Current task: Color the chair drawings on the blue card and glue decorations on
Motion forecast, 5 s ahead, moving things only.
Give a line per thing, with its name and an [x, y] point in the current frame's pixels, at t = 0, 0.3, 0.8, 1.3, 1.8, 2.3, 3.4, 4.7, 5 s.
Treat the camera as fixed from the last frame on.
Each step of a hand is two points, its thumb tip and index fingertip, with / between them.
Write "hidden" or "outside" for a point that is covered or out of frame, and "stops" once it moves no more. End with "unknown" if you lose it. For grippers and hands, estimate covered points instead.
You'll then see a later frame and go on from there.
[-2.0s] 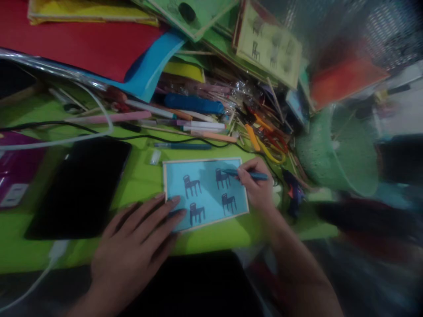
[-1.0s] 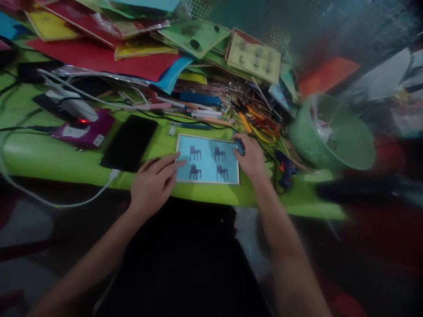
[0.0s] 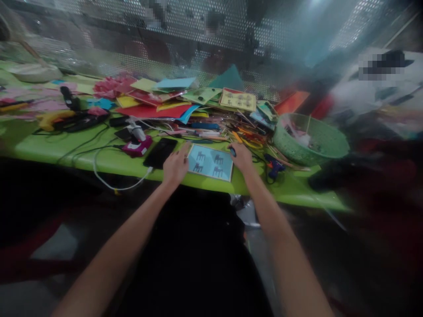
blue card with chair drawings: [210, 162] [209, 185] [203, 204] [213, 178] [212, 170] [209, 163] [205, 163] stops
blue marker pen: [233, 151] [232, 149] [232, 151] [238, 147] [239, 146] [240, 145] [241, 145] [242, 144] [234, 142]
left hand: [184, 159]/[188, 144] [182, 157]/[186, 143] [203, 168]/[207, 163] [187, 156]/[195, 150] [199, 169]/[197, 155] [203, 172]/[199, 156] [217, 190]/[223, 180] [187, 144]/[187, 144] [200, 141]/[199, 141]
right hand: [233, 154]/[227, 149] [230, 152]/[227, 146] [229, 152]/[227, 146] [236, 147]/[233, 142] [236, 146]/[234, 142] stops

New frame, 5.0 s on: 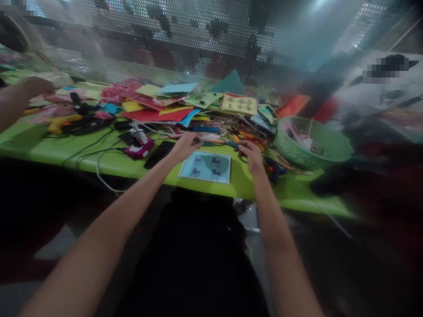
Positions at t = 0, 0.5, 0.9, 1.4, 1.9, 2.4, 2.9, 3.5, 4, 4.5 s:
blue marker pen: [234, 145] [227, 148] [227, 148] [227, 148] [227, 150] [225, 152] [206, 132] hidden hidden hidden
left hand: [200, 144]/[200, 144] [210, 149]/[211, 147] [214, 149]/[216, 148] [215, 151]/[217, 149] [221, 151]/[219, 150] [221, 153]/[219, 153] [200, 133]/[202, 132] [192, 154]/[196, 150] [192, 176]/[197, 167] [195, 175]/[202, 163]
right hand: [238, 147]/[236, 145] [234, 151]/[232, 149] [233, 151]/[231, 149] [232, 152]/[231, 149] [234, 149]/[233, 149] [232, 151]/[233, 151] [238, 144]/[240, 143] [232, 155]/[231, 155] [231, 159]/[229, 160] [235, 155]/[232, 156]

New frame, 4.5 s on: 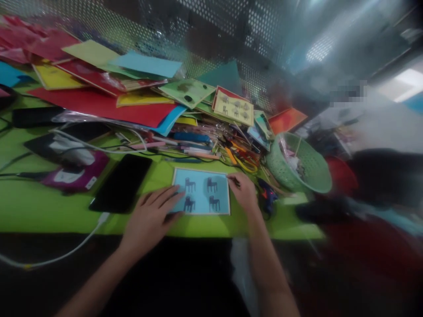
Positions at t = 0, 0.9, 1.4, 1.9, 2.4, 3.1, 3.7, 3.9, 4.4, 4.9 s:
small shiny decoration piece: hidden [221, 151] [223, 156] [200, 164] [208, 159] [202, 159] stops
left hand: [180, 211]/[189, 193] [179, 213]/[185, 198] [173, 206]/[179, 187] [205, 166]/[206, 163] [209, 162]/[210, 155] [203, 161]/[206, 158] stops
right hand: [230, 180]/[226, 179] [222, 156]/[219, 155] [221, 156]/[220, 155] [206, 167]/[203, 167] [207, 162]/[210, 162] [202, 161]/[205, 164] [203, 162]/[202, 166] stops

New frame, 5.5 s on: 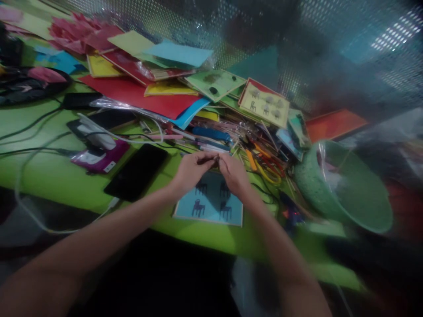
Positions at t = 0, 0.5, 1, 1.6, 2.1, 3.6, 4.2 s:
right hand: [219, 160]/[215, 165] [218, 164]/[215, 168] [217, 161]/[217, 164] [223, 164]/[223, 172] [223, 161]/[225, 170] [224, 156]/[224, 166] [218, 160]/[218, 160]

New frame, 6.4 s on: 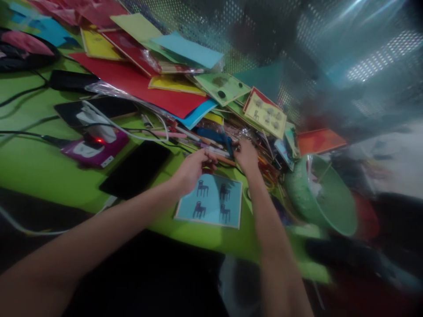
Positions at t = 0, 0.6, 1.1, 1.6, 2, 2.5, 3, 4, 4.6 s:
small shiny decoration piece: [210, 157] [211, 159] [212, 158] [218, 155] [220, 157] [219, 156] [218, 157] hidden [217, 154]
left hand: [210, 161]/[212, 159] [210, 160]/[215, 160] [212, 160]/[217, 159] [219, 155]/[218, 163] [220, 159]/[216, 167] [220, 158]/[219, 166] [218, 158]/[216, 167] [215, 158]/[217, 166] [217, 156]/[219, 162]
right hand: [235, 150]/[233, 146] [233, 149]/[232, 148] [234, 149]/[233, 148] [218, 158]/[219, 151] [219, 159]/[223, 159] [217, 161]/[218, 164] [217, 160]/[217, 163] [217, 161]/[215, 167] [216, 159]/[217, 164]

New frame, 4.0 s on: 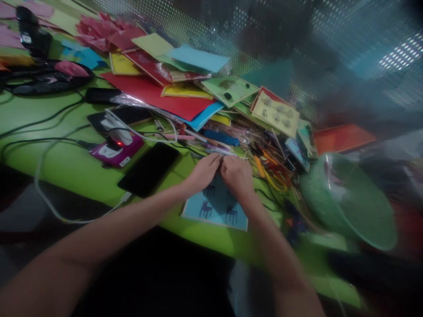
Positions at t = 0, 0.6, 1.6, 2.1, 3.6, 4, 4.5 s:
left hand: [221, 158]/[223, 166] [223, 155]/[225, 161] [224, 154]/[227, 158] [225, 157]/[224, 164] [228, 155]/[228, 158] [224, 152]/[225, 156] [222, 153]/[222, 162]
right hand: [224, 161]/[222, 168] [222, 159]/[224, 164] [224, 158]/[227, 166] [228, 162]/[229, 171] [231, 158]/[232, 165] [223, 158]/[226, 163] [230, 159]/[230, 165]

